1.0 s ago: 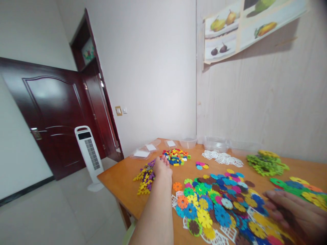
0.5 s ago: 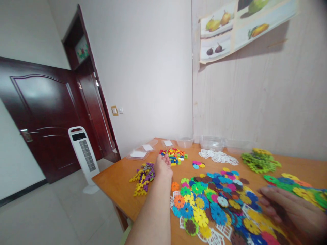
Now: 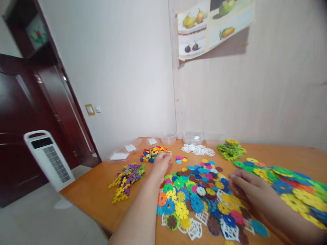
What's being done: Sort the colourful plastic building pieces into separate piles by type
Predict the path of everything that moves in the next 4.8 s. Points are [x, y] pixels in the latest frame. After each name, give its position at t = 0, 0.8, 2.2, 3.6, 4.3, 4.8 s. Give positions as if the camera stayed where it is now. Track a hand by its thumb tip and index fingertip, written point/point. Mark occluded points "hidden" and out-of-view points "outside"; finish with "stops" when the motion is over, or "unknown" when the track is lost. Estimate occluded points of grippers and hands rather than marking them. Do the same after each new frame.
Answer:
left hand: [172, 154]/[171, 158] [210, 182]/[212, 185] unknown
right hand: [231, 176]/[235, 185] [216, 184]/[215, 186] [227, 177]/[222, 175] [227, 188]/[232, 193] [227, 191]/[231, 196] [229, 185]/[232, 191]

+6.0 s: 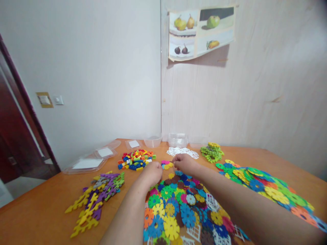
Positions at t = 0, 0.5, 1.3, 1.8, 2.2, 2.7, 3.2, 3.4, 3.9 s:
small dark blue snowflake disc: hidden hidden hidden [186, 175] [185, 173] [182, 167] [169, 166] [169, 166] hidden
left hand: [162, 172]/[163, 176] [166, 173]/[165, 178] [171, 175]/[174, 176] [170, 175]/[173, 176] [170, 176]/[173, 176] [157, 159]/[157, 161] [160, 157]/[158, 162] [161, 158]/[160, 163] [170, 168]/[169, 173]
right hand: [177, 165]/[174, 166] [195, 173]/[192, 174] [199, 173]/[197, 175] [187, 180]/[185, 175] [188, 176]/[190, 177] [185, 166]/[187, 169] [175, 163]/[174, 166] [177, 164]/[176, 167] [180, 186]/[176, 181]

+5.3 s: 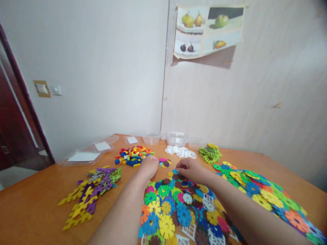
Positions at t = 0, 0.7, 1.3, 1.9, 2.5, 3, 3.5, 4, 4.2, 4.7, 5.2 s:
small light blue snowflake disc: hidden [177, 177] [178, 177] [172, 162] [170, 164] [169, 165] hidden hidden hidden hidden hidden
small brown snowflake disc: hidden hidden hidden hidden hidden [164, 184] [172, 163] [170, 162] [170, 162] hidden hidden
left hand: [160, 165]/[160, 165] [165, 168]/[165, 168] [167, 180]/[168, 178] [157, 170]/[159, 172] [159, 170]/[161, 173] [159, 171]/[161, 173] [161, 171]/[160, 176] [165, 177]/[165, 181] [167, 177]/[168, 181] [142, 150]/[143, 150] [129, 150]/[129, 150]

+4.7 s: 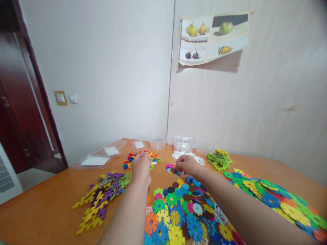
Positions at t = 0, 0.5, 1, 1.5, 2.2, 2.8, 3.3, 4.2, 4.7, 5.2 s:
small light blue snowflake disc: hidden hidden hidden [190, 179] [193, 173] [178, 168] [178, 168] [178, 168] [178, 168] hidden
left hand: [150, 155]/[151, 155] [137, 155]/[137, 155] [143, 154]/[143, 155] [166, 163]/[167, 166] [177, 181]/[180, 180] [173, 178]/[175, 176] [172, 176]/[174, 175] stops

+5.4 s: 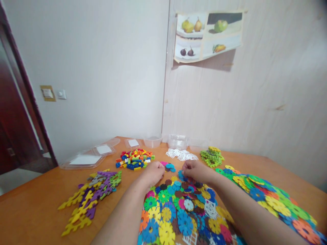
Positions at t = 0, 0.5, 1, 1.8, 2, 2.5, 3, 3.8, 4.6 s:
small light blue snowflake disc: [181, 175] [182, 177] [180, 180] [171, 167] [171, 167] hidden hidden hidden hidden
left hand: [164, 173]/[164, 174] [165, 172]/[165, 173] [158, 169]/[159, 167] [160, 167]/[161, 167] stops
right hand: [183, 175]/[184, 173] [185, 175]/[183, 173] [181, 181]/[178, 180] [179, 171]/[175, 165] [182, 174]/[179, 174] [180, 180]/[177, 177] [178, 179]/[176, 174] [198, 164]/[196, 165] [194, 178]/[193, 175]

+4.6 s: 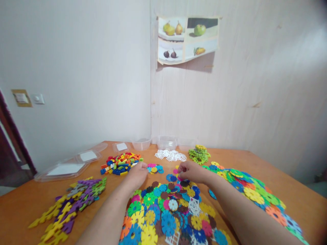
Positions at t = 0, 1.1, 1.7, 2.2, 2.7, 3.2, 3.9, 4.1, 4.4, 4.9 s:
blue snowflake disc: [170, 178] [170, 178] [169, 177] [175, 169] [220, 163] hidden hidden hidden hidden hidden
small pink snowflake disc: hidden hidden hidden hidden hidden hidden [178, 178] [178, 178] [172, 174] [157, 170]
right hand: [181, 177]/[181, 175] [169, 170]/[167, 170] [173, 182]/[173, 176] [180, 170]/[179, 167] [221, 159]/[221, 161] [219, 159]/[217, 159] [180, 182]/[181, 176] [180, 181]/[181, 177] [173, 172]/[173, 172] [167, 166]/[166, 162]

